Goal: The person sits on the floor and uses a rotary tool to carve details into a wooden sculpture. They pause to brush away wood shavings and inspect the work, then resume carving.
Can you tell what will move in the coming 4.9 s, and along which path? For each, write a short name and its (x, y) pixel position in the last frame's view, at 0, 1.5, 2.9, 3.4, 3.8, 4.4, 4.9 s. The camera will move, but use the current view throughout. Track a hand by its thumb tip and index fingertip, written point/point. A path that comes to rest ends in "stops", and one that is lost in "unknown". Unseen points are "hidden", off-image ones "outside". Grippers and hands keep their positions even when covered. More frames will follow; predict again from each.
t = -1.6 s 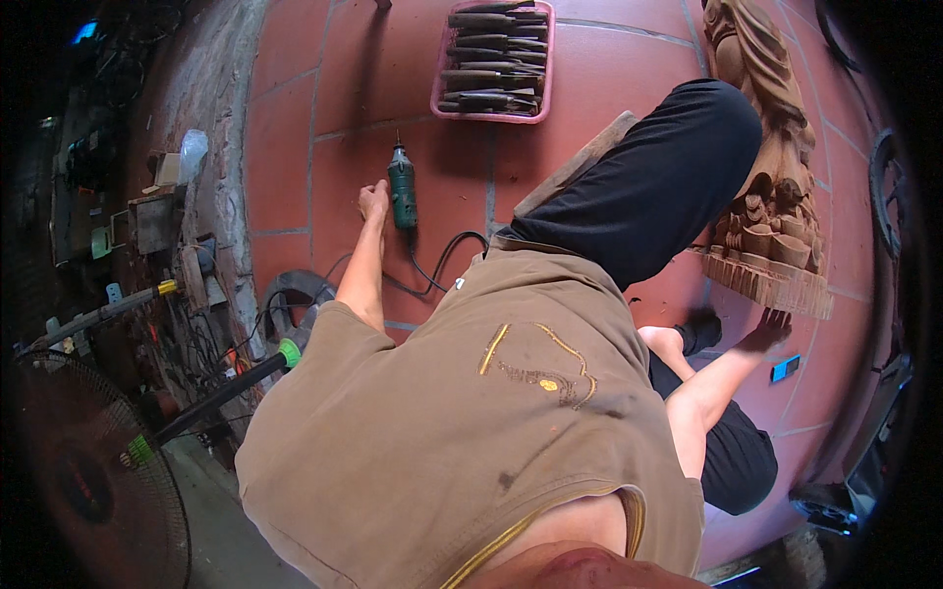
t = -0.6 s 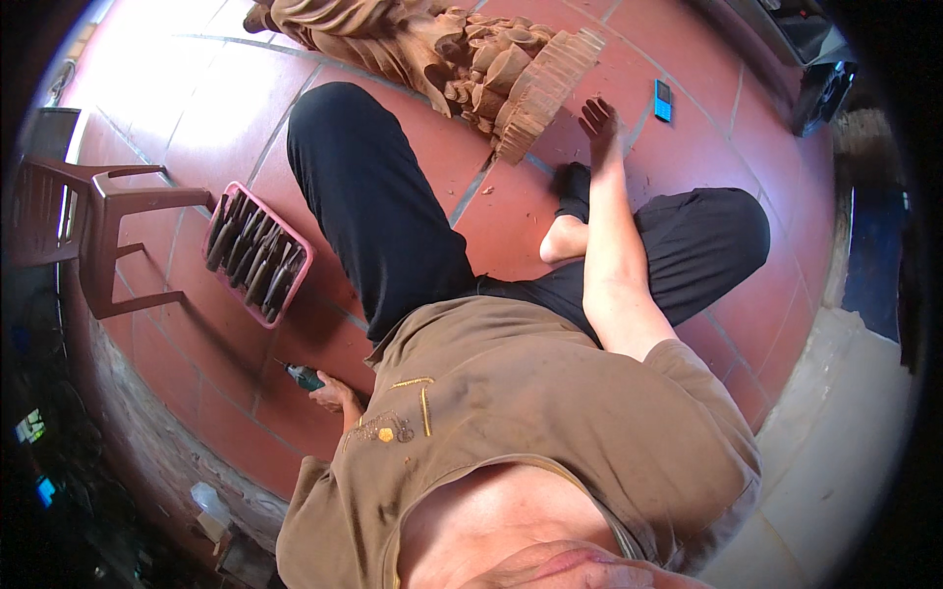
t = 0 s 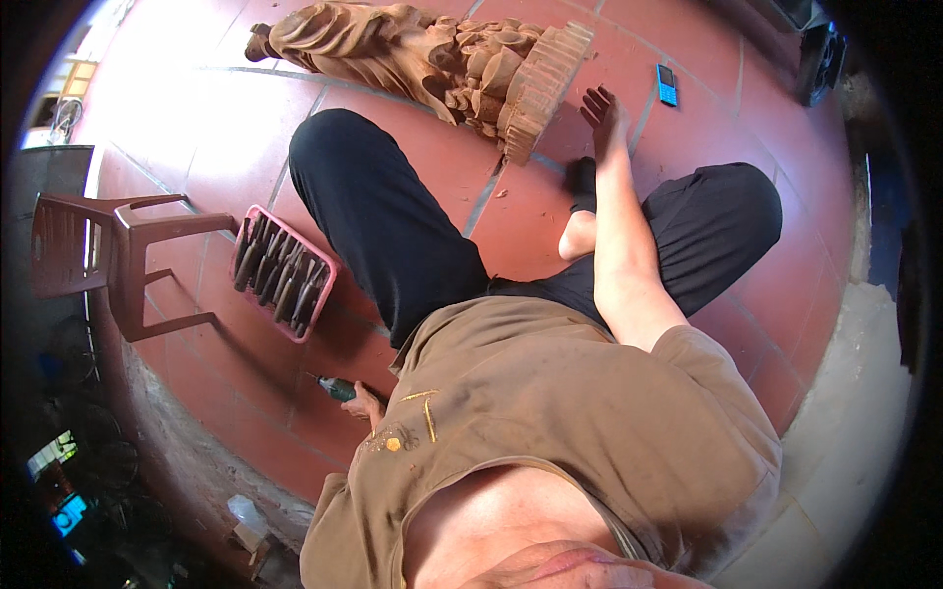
green rotary tool: (345, 392) (416, 173) (543, 162) (533, 177) (518, 199) (487, 215) (492, 212)
left hand: (358, 381)/(348, 400) (439, 212)/(411, 175) (473, 224)/(473, 197) (487, 238)/(473, 204) (478, 269)/(460, 230) (458, 287)/(439, 233) (499, 259)/(460, 203)
right hand: (610, 93)/(599, 86) (481, 204)/(442, 172) (586, 143)/(547, 135) (570, 158)/(532, 150) (544, 191)/(512, 171) (495, 220)/(477, 190) (489, 226)/(481, 200)

